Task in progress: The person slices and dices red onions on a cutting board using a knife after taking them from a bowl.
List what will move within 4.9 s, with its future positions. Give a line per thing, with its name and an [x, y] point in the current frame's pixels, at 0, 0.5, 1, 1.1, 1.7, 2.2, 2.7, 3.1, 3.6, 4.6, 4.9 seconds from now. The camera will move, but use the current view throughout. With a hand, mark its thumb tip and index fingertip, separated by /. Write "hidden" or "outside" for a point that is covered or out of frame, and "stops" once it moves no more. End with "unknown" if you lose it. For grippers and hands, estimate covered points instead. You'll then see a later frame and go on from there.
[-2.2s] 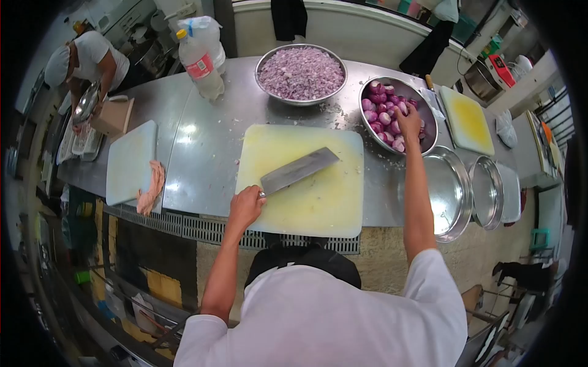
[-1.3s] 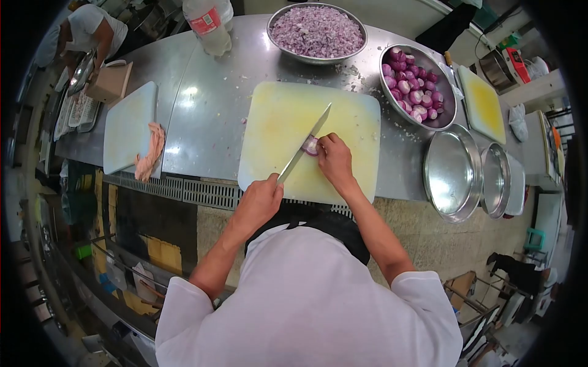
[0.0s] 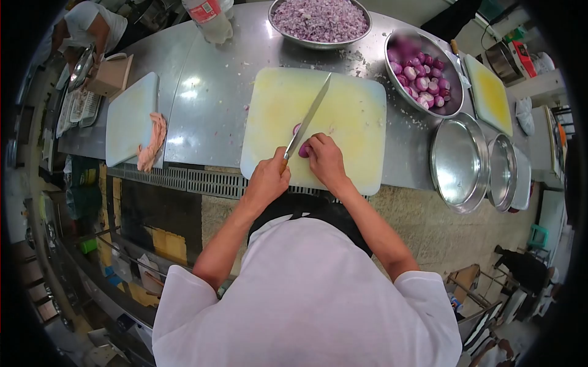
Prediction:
cleaver with wooden handle: [306, 120] [322, 108] [322, 111] [320, 116] [326, 110] [332, 111] [286, 109] [283, 109] [291, 112] [316, 107] [318, 112]
peeled red onion, dark half: [305, 150] [307, 150] [307, 152] [307, 151] [310, 151] [313, 151] [310, 147] [364, 88] [366, 94] stops
dark red onion half: [298, 129] [298, 129] [298, 129] [298, 129] [298, 129] [298, 129] [298, 129] [298, 129] [304, 148] [305, 151] [307, 152]
left hand: [287, 167]/[286, 149] [302, 153]/[301, 139] [300, 160]/[300, 141] [294, 172]/[294, 152] [304, 161]/[304, 145] [307, 160]/[308, 144] [267, 163]/[267, 146] [268, 164]/[266, 146] [272, 168]/[271, 149] [297, 160]/[296, 144] [298, 166]/[296, 154]
right hand: [310, 150]/[310, 147] [310, 149]/[309, 147] [311, 150]/[310, 148] [312, 150]/[311, 148] [314, 151]/[313, 150] [316, 152]/[315, 151] [304, 149]/[311, 140] [355, 95]/[355, 83] [304, 154]/[305, 142] [310, 149]/[308, 147] [311, 149]/[309, 148]

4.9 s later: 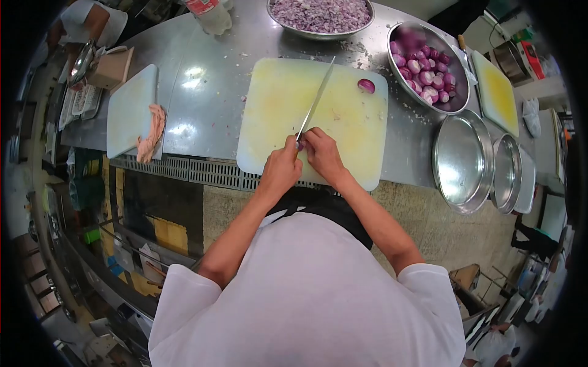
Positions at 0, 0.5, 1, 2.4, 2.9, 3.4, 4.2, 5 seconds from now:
cleaver with wooden handle: [314, 104] [315, 103] [281, 102] [309, 109] stops
dark red onion half: [301, 145] [302, 143] [355, 96] [365, 97] stops
left hand: [293, 159]/[292, 147] [293, 154]/[293, 136] [266, 158]/[265, 140] [280, 140]/[282, 122] unknown
right hand: [307, 142]/[305, 141] [310, 141]/[309, 139] [355, 104]/[351, 98] unknown

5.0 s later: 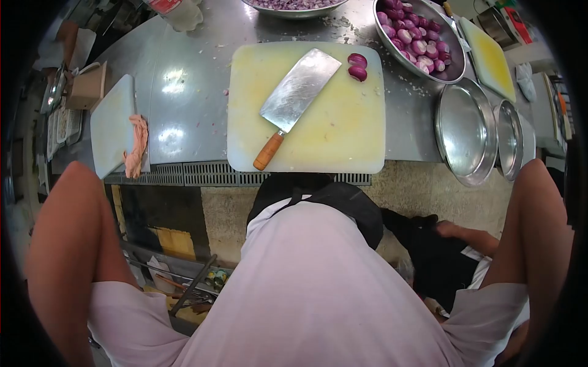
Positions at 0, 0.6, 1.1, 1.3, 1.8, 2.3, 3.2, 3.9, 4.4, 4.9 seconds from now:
cleaver with wooden handle: [298, 94] [298, 94] [297, 93] [297, 93] [261, 91] [271, 96] [295, 87] [300, 87] [304, 86] [291, 78]
pale pink onion piece: hidden hidden hidden [421, 65] [345, 82] [289, 125] stops
right hand: [423, 239]/[417, 228] [512, 251]/[500, 227] [421, 58]/[429, 56] [415, 66]/[424, 58] [343, 90]/[339, 73] [302, 124]/[293, 117] [298, 125]/[293, 120] [298, 125]/[295, 122] [301, 127]/[298, 124] [300, 127]/[300, 125]

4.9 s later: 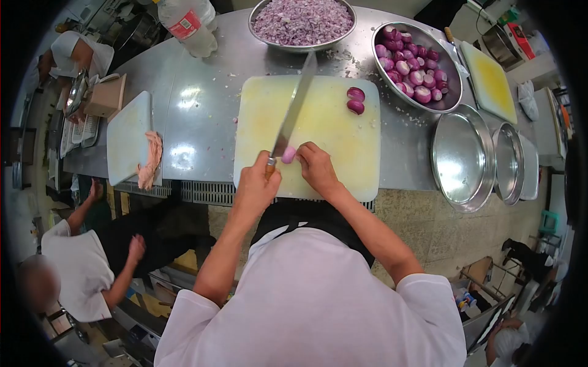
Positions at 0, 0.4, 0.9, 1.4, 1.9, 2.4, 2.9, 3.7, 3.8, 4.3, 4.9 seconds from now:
cleaver with wooden handle: [292, 112] [268, 121] [268, 120] [266, 121] [269, 122] [294, 145] [289, 130] [303, 114] [303, 118] [310, 117] [268, 120]
pale pink onion piece: [288, 155] [304, 141] [360, 115] stops
small peeled red onion, larger half: hidden hidden hidden [412, 79] [302, 143] [302, 144] [296, 157] [297, 159] [297, 159] [298, 157] [345, 130]
left hand: [277, 171]/[270, 164] [260, 173]/[255, 171] [260, 173]/[256, 168] [259, 171]/[254, 169] [262, 173]/[256, 172] [275, 197]/[266, 194] [274, 179]/[267, 176] [291, 167]/[284, 165] [290, 172]/[283, 169] [296, 171]/[292, 163] [261, 175]/[257, 173]
right hand: [299, 157]/[299, 155] [300, 146]/[303, 138] [395, 91]/[400, 82] [409, 77]/[409, 70] [307, 143]/[309, 136] [309, 142]/[308, 140] [299, 160]/[296, 152] [303, 158]/[301, 157] [302, 158]/[301, 158] [306, 159]/[306, 159] [345, 135]/[341, 129]

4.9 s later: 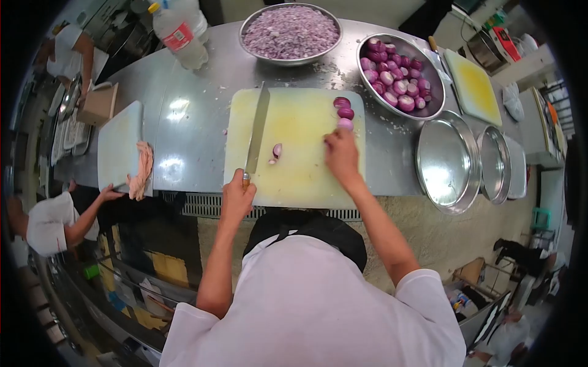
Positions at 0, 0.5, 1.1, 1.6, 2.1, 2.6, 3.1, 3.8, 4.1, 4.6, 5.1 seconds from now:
cleaver with wooden handle: [257, 131] [258, 136] [290, 126] [295, 134] [296, 129] [261, 133] [263, 134] [265, 136] [263, 133] [277, 140] [292, 148]
small red onion half: [277, 150] [287, 162] [285, 170] [288, 170] [288, 171] [328, 156] [340, 149] stops
peeled light purple onion: hidden hidden hidden hidden hidden hidden hidden [400, 90] [376, 88] [293, 156] [293, 156]
left hand: [250, 185]/[247, 183] [251, 187]/[246, 185] [280, 176]/[274, 172] [283, 184]/[277, 179] [283, 181]/[278, 176] [254, 187]/[250, 186] [255, 188]/[251, 183] [257, 189]/[251, 182] [255, 187]/[250, 180] [263, 197]/[256, 194] [275, 200]/[267, 196]
right hand: [331, 145]/[327, 139] [289, 167]/[290, 156] [290, 170]/[288, 168] [292, 170]/[292, 170] [293, 170]/[293, 168] [327, 161]/[322, 155] [405, 102]/[414, 99] [393, 93]/[400, 78] [367, 97]/[376, 84] [297, 164]/[300, 151] [302, 156]/[299, 151]

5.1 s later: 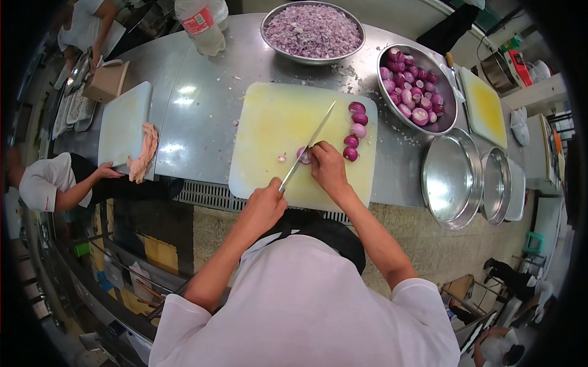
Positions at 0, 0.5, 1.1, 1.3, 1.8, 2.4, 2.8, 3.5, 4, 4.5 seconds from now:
cleaver with wooden handle: [306, 148] [291, 139] [308, 129] [311, 128] [312, 134] [315, 126] [265, 118] [270, 128] [296, 137] [305, 128]
peeled light purple onion: [305, 156] [296, 168] [295, 169] [297, 168] [298, 169] [298, 169] [316, 168] [348, 168] stops
light purple onion half: hidden [285, 151] [285, 151] [285, 151] [285, 151] [285, 151] [285, 151] [297, 164] [291, 171] [294, 171]
left hand: [283, 198]/[275, 194] [271, 188]/[266, 185] [288, 186]/[283, 179] [293, 178]/[287, 172] [293, 188]/[288, 180] [291, 177]/[287, 171] [255, 171]/[253, 168] [258, 180]/[253, 179] [279, 190]/[273, 186] [288, 177]/[282, 172]
right hand: [313, 157]/[311, 151] [299, 172]/[297, 163] [303, 167]/[301, 163] [304, 168]/[302, 165] [306, 168]/[304, 167] [306, 169]/[307, 166] [317, 177]/[313, 173] [296, 165]/[297, 156] [299, 171]/[294, 165] [299, 172]/[297, 167]

